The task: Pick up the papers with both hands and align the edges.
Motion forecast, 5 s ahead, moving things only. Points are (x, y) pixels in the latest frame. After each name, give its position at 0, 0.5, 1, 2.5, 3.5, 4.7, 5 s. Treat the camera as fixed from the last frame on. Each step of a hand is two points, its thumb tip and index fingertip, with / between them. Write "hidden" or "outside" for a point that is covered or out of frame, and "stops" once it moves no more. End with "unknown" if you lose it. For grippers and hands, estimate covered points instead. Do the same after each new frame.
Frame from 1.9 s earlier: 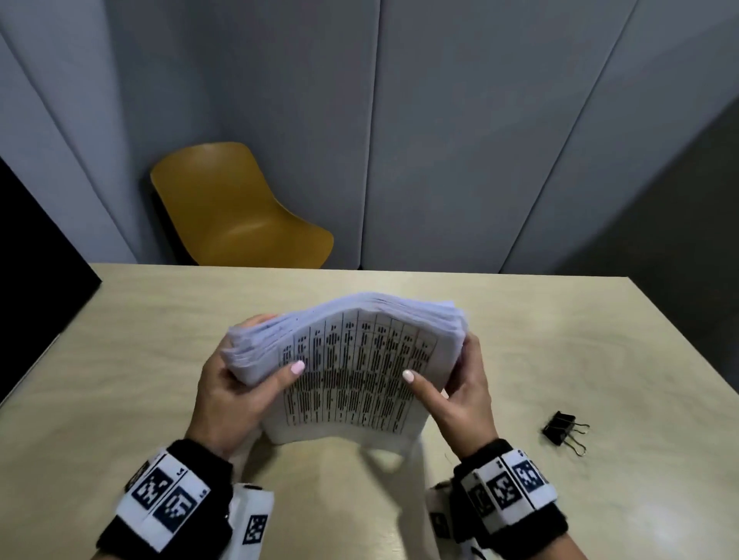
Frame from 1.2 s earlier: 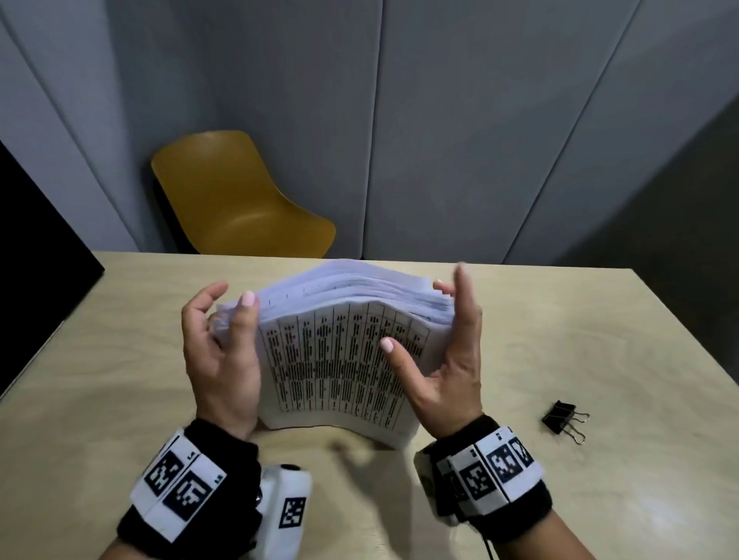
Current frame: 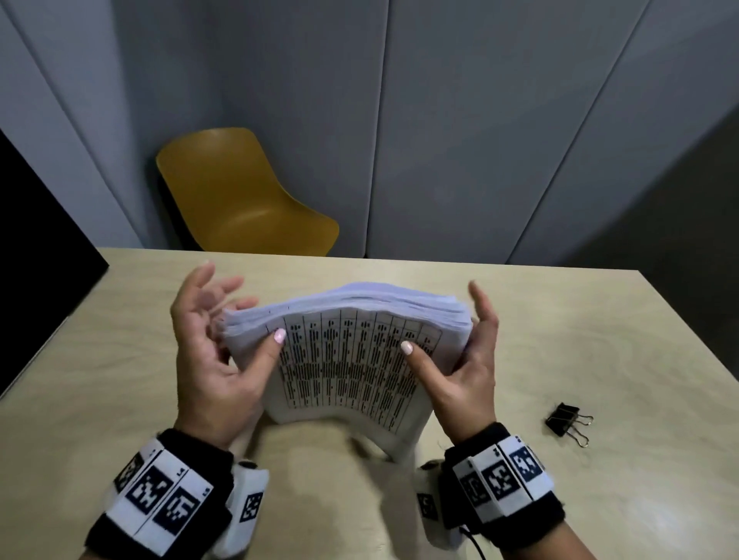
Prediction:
left hand: (284, 331)/(226, 267) (280, 330)/(234, 263) (304, 370)/(301, 352) (270, 376)/(264, 351) (246, 309)/(259, 339) (242, 309)/(256, 334) (249, 303)/(268, 314)
right hand: (407, 346)/(464, 286) (408, 337)/(452, 278) (392, 375)/(398, 363) (424, 384)/(432, 359) (457, 310)/(447, 337) (467, 329)/(456, 332) (455, 326)/(453, 316)

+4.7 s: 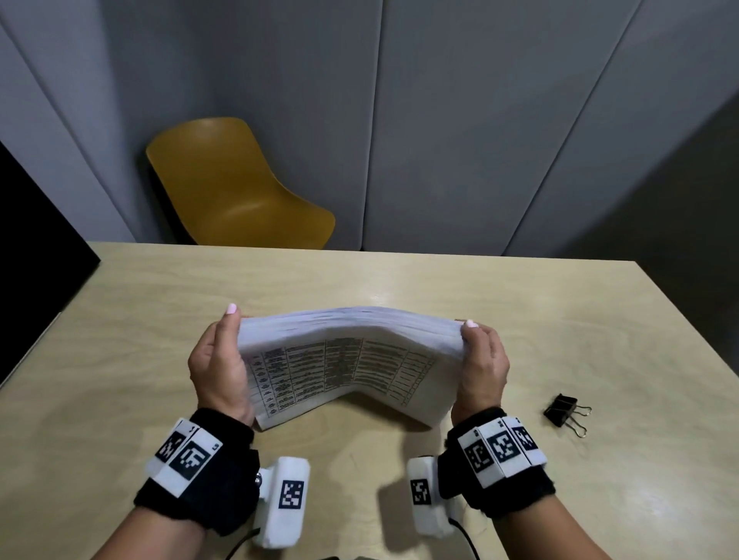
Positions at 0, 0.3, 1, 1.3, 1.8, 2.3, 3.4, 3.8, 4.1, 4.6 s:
stack of printed papers: (352, 360) (351, 350) (348, 351) (348, 359) (341, 370) (362, 330) (361, 358) (363, 360) (363, 365) (363, 356)
left hand: (239, 305)/(254, 329) (247, 299)/(266, 309) (285, 364)/(279, 352) (283, 366)/(280, 350) (279, 373)/(279, 365) (241, 366)/(261, 346) (286, 322)/(271, 261) (268, 304)/(286, 276) (275, 302)/(266, 277) (324, 369)/(319, 335)
right hand: (468, 323)/(456, 326) (457, 320)/(454, 310) (416, 373)/(417, 350) (417, 379)/(416, 365) (424, 372)/(442, 344) (429, 336)/(433, 331) (435, 327)/(470, 266) (469, 320)/(455, 277) (466, 313)/(485, 290) (417, 351)/(420, 342)

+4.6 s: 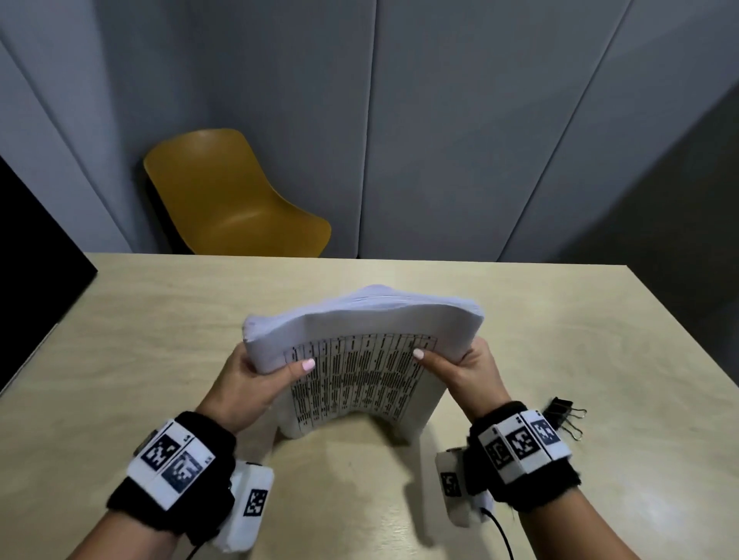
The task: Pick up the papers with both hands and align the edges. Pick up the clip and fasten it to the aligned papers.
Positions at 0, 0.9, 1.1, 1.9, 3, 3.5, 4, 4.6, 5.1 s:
stack of printed papers: (360, 361) (354, 405) (355, 441) (353, 444) (361, 453) (362, 457) (360, 456) stops
black binder clip: (560, 413) (560, 413) (560, 413) (536, 424) (404, 338) (386, 341) (370, 353) (384, 365) (378, 360)
left hand: (321, 375)/(317, 342) (319, 422)/(315, 410) (322, 462)/(305, 441) (314, 458)/(311, 442) (319, 469)/(310, 457) (319, 465)/(309, 458) (319, 467)/(311, 458) (319, 471)/(314, 455) (318, 474)/(313, 457)
right hand: (413, 356)/(415, 348) (396, 424)/(403, 402) (393, 452)/(402, 435) (537, 403)/(534, 409) (409, 348)/(412, 320) (396, 347)/(392, 325) (379, 360)/(376, 330) (368, 390)/(367, 372) (359, 391)/(374, 373)

